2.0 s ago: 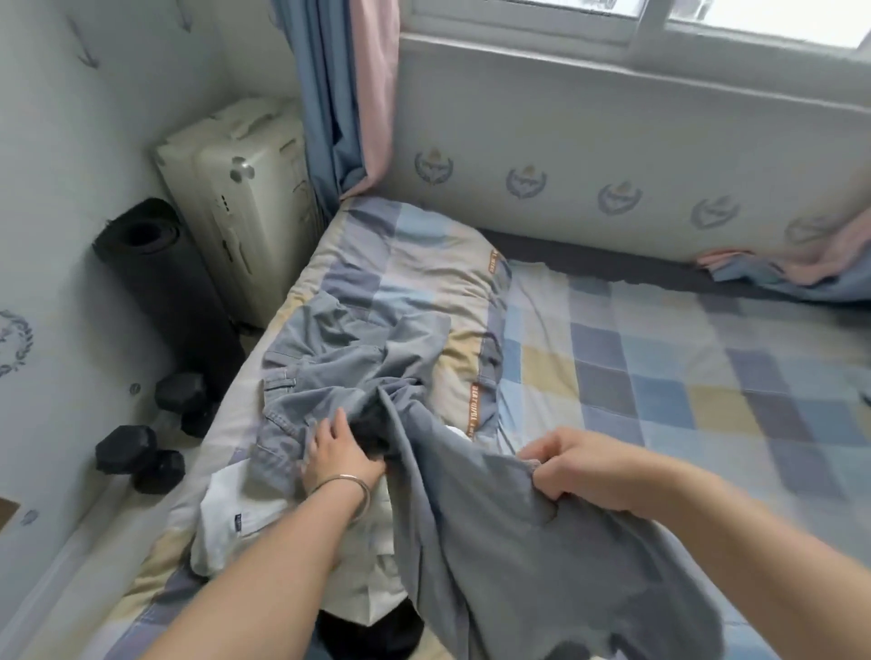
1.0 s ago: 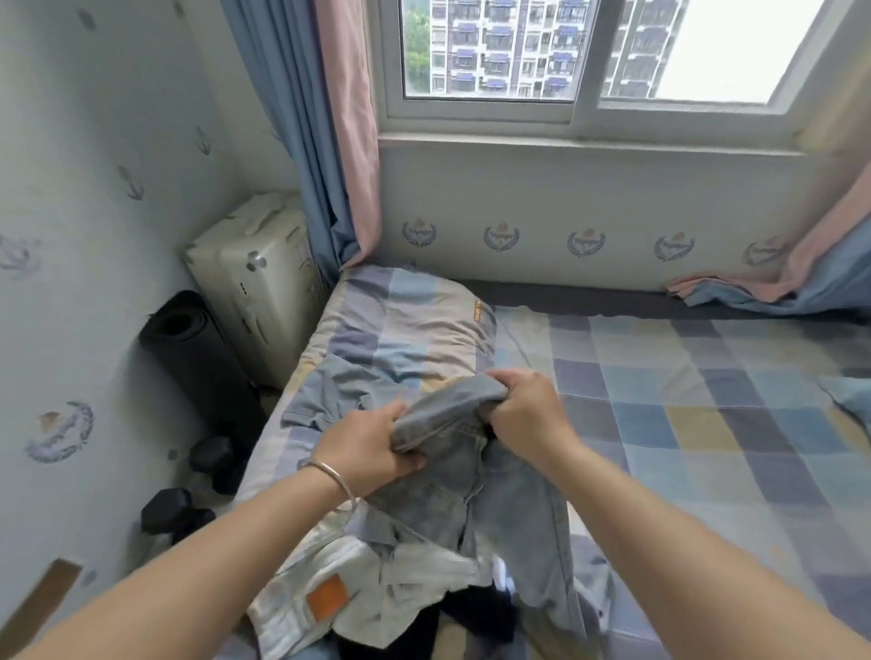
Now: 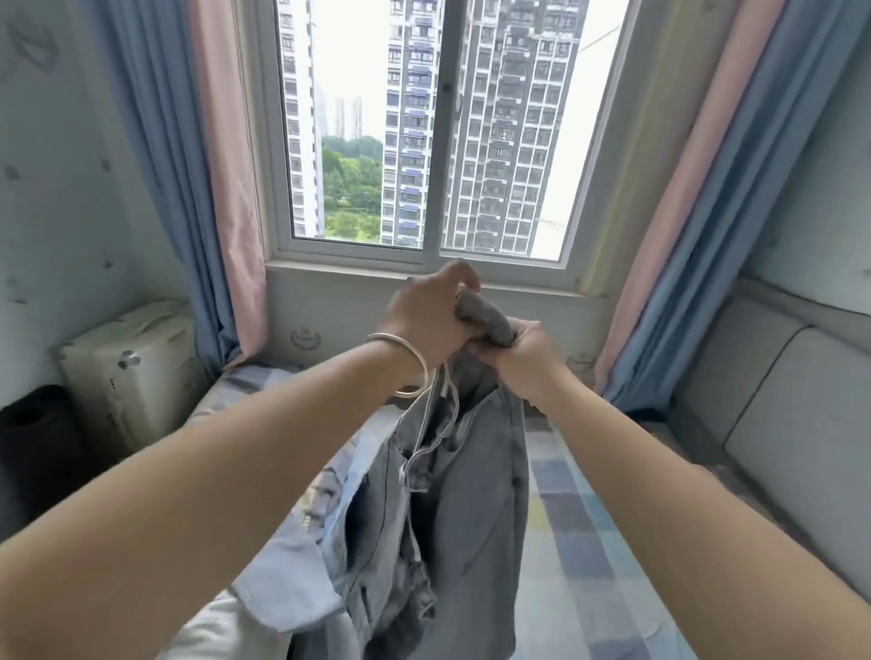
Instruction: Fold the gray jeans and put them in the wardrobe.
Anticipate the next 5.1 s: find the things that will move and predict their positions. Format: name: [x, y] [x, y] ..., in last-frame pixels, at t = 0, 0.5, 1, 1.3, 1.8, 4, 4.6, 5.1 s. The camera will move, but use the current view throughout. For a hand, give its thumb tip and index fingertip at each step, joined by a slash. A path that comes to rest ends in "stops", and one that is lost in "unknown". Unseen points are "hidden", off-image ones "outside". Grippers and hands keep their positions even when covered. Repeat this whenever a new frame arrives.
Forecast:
gray jeans: [449, 517] [502, 389] [560, 409] [563, 417] [543, 442] [590, 369] [567, 394] [541, 402]
left hand: [479, 317]/[479, 289] [430, 547]/[389, 456] [422, 234]/[415, 237] [451, 230]/[438, 233] [382, 212]/[377, 226] [611, 156]/[611, 185] [606, 143]/[607, 128] [560, 119]/[563, 113]
right hand: [459, 347]/[465, 346] [585, 164]/[592, 179] [806, 180]/[816, 182] outside [824, 221]/[790, 225] [642, 103]/[595, 149] [600, 161]/[631, 165] [636, 461]/[622, 475]

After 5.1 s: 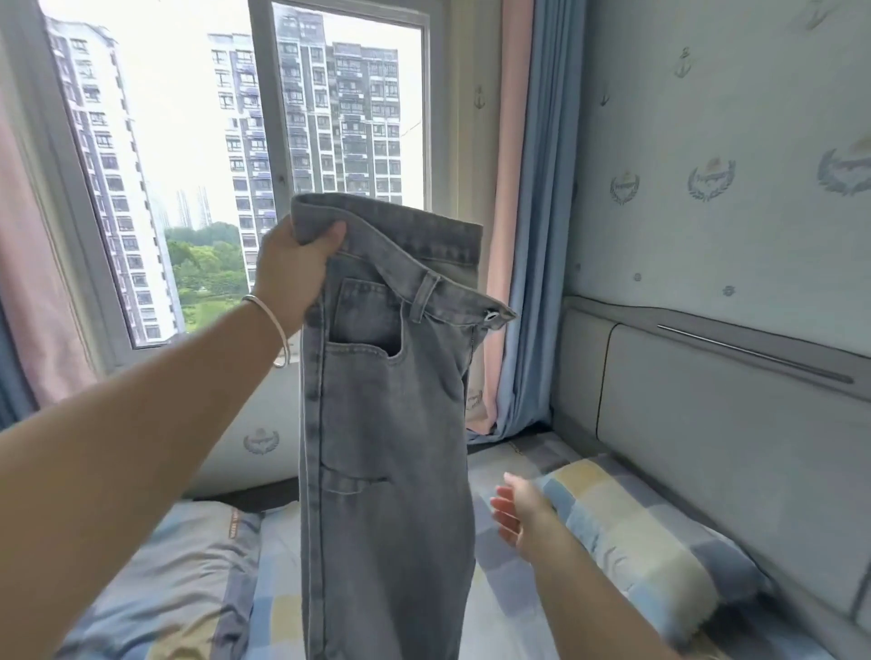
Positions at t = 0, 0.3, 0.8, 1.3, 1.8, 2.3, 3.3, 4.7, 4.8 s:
gray jeans: [392, 463] [355, 406] [269, 445] [226, 469] [273, 492] [310, 491] [271, 498] [400, 400] [410, 440]
left hand: [343, 225]/[344, 221] [266, 149]/[273, 145] [197, 170]/[192, 169] [50, 192]/[49, 189] [16, 270]/[9, 268] [228, 261]/[234, 258] [151, 254]/[171, 278] [329, 244]/[328, 243] [355, 334]/[355, 332]
right hand: [503, 482]/[493, 500] [452, 508]/[430, 559] [330, 566]/[330, 617] [349, 474]/[325, 471] [406, 476]/[386, 459] [371, 456]/[358, 444] [350, 354]/[370, 313] [457, 238]/[458, 223] [456, 319]/[452, 304]

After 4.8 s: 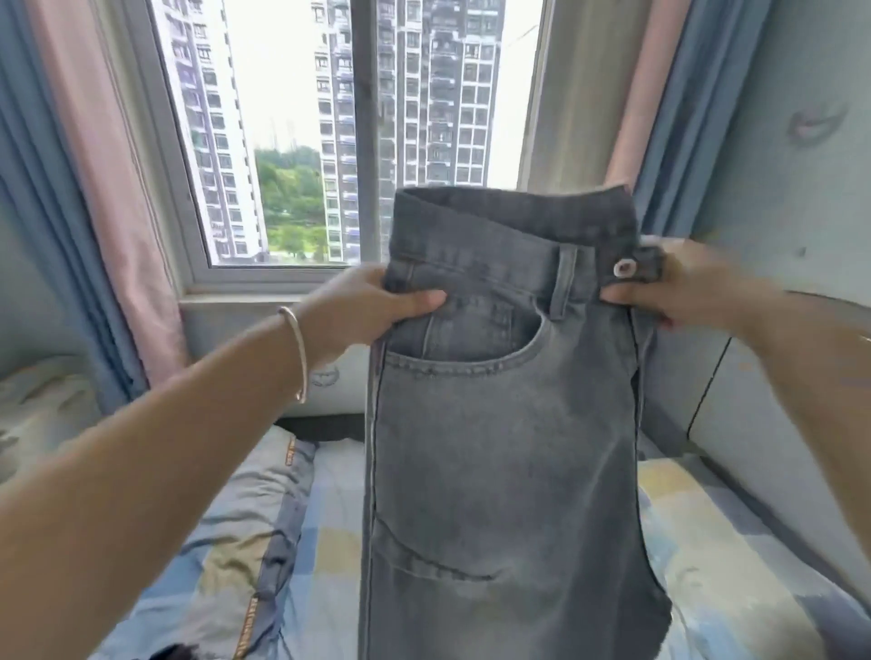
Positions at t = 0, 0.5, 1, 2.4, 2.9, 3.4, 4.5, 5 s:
gray jeans: [506, 469] [456, 490] [451, 604] hidden [447, 642] hidden outside outside
left hand: [447, 302]/[446, 299] [411, 418]/[372, 398] outside unknown
right hand: [598, 297]/[598, 274] [474, 426]/[487, 395] outside unknown

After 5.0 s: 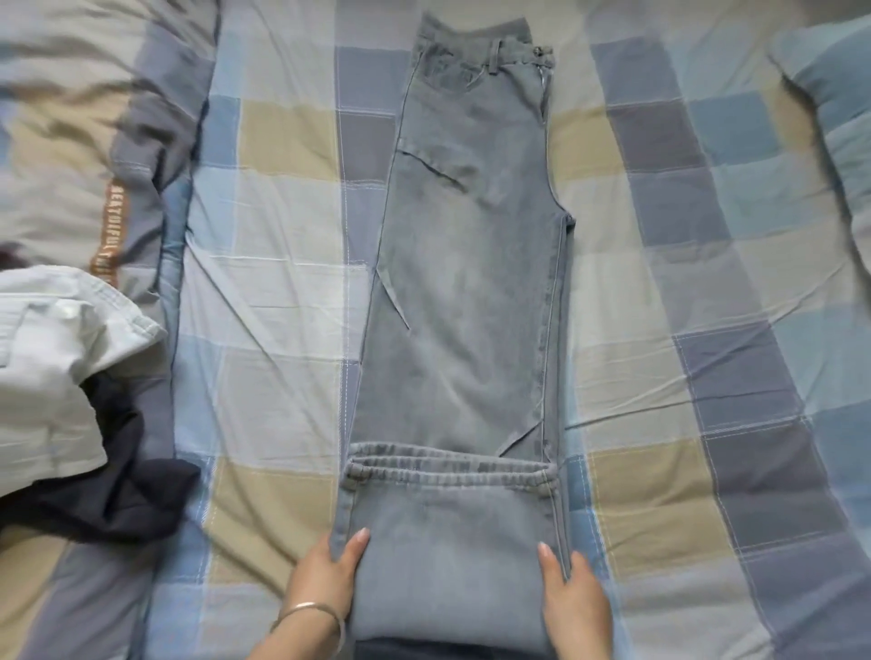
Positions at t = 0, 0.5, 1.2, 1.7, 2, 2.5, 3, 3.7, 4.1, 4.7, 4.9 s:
gray jeans: [463, 347] [458, 415] [464, 368] [465, 370] [464, 368] [460, 429] [462, 401] [467, 412] [463, 441] [455, 488] [457, 488]
left hand: [365, 527]/[352, 530] outside/[311, 657] [366, 511]/[352, 537] [367, 514]/[342, 560] [351, 501]/[343, 447] [345, 596]/[351, 592] [383, 413]/[358, 443] [372, 448]/[395, 405] unknown
right hand: [542, 543]/[565, 552] [554, 618]/[558, 614] [527, 519]/[536, 548] [553, 527]/[569, 535] [546, 521]/[563, 514] [572, 600]/[536, 577] [587, 423]/[562, 447] [562, 490]/[563, 495] unknown

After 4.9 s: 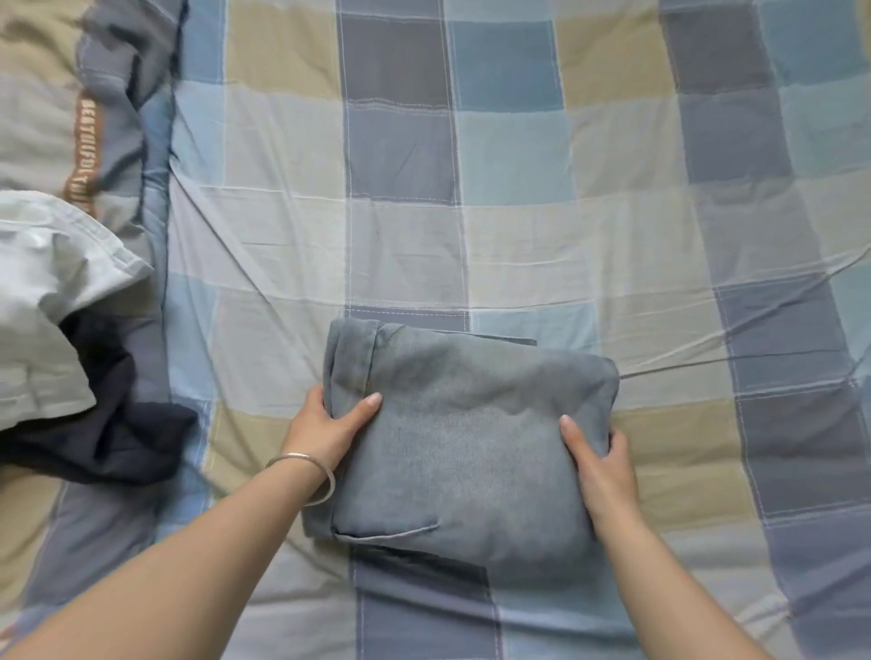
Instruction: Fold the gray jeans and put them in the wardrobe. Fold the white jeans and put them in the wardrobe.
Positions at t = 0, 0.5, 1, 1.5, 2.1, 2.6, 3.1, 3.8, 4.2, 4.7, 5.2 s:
gray jeans: [465, 442] [470, 475] hidden hidden hidden hidden hidden hidden hidden hidden hidden
left hand: [378, 396]/[352, 389] [362, 372]/[342, 396] unknown
right hand: [558, 420]/[580, 419] [564, 449]/[565, 460] unknown

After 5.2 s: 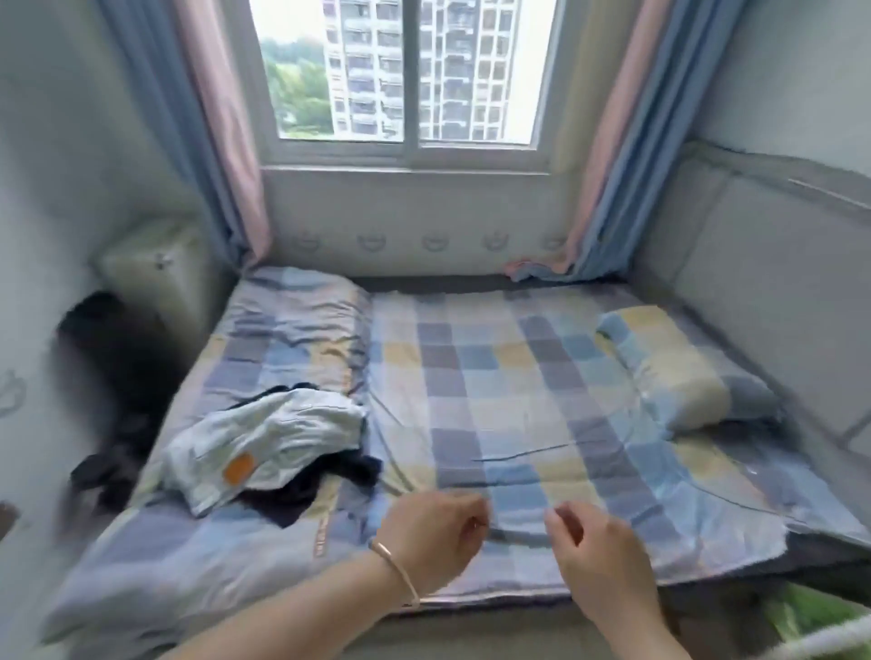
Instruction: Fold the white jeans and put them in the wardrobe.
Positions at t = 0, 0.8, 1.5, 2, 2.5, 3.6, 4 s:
white jeans: [265, 442] [265, 442] [271, 435] [248, 332] [320, 169] [440, 229] [444, 230]
left hand: [479, 522]/[474, 524] [247, 461]/[251, 464] [184, 483]/[190, 480] [128, 294]/[122, 291] [131, 47]/[109, 36] [287, 148]/[295, 155] [304, 135]/[302, 136]
right hand: [546, 514]/[552, 536] [317, 436]/[316, 441] [349, 424]/[342, 418] [361, 270]/[356, 273] [448, 54]/[458, 51] [615, 91]/[609, 105] [641, 99]/[618, 106]

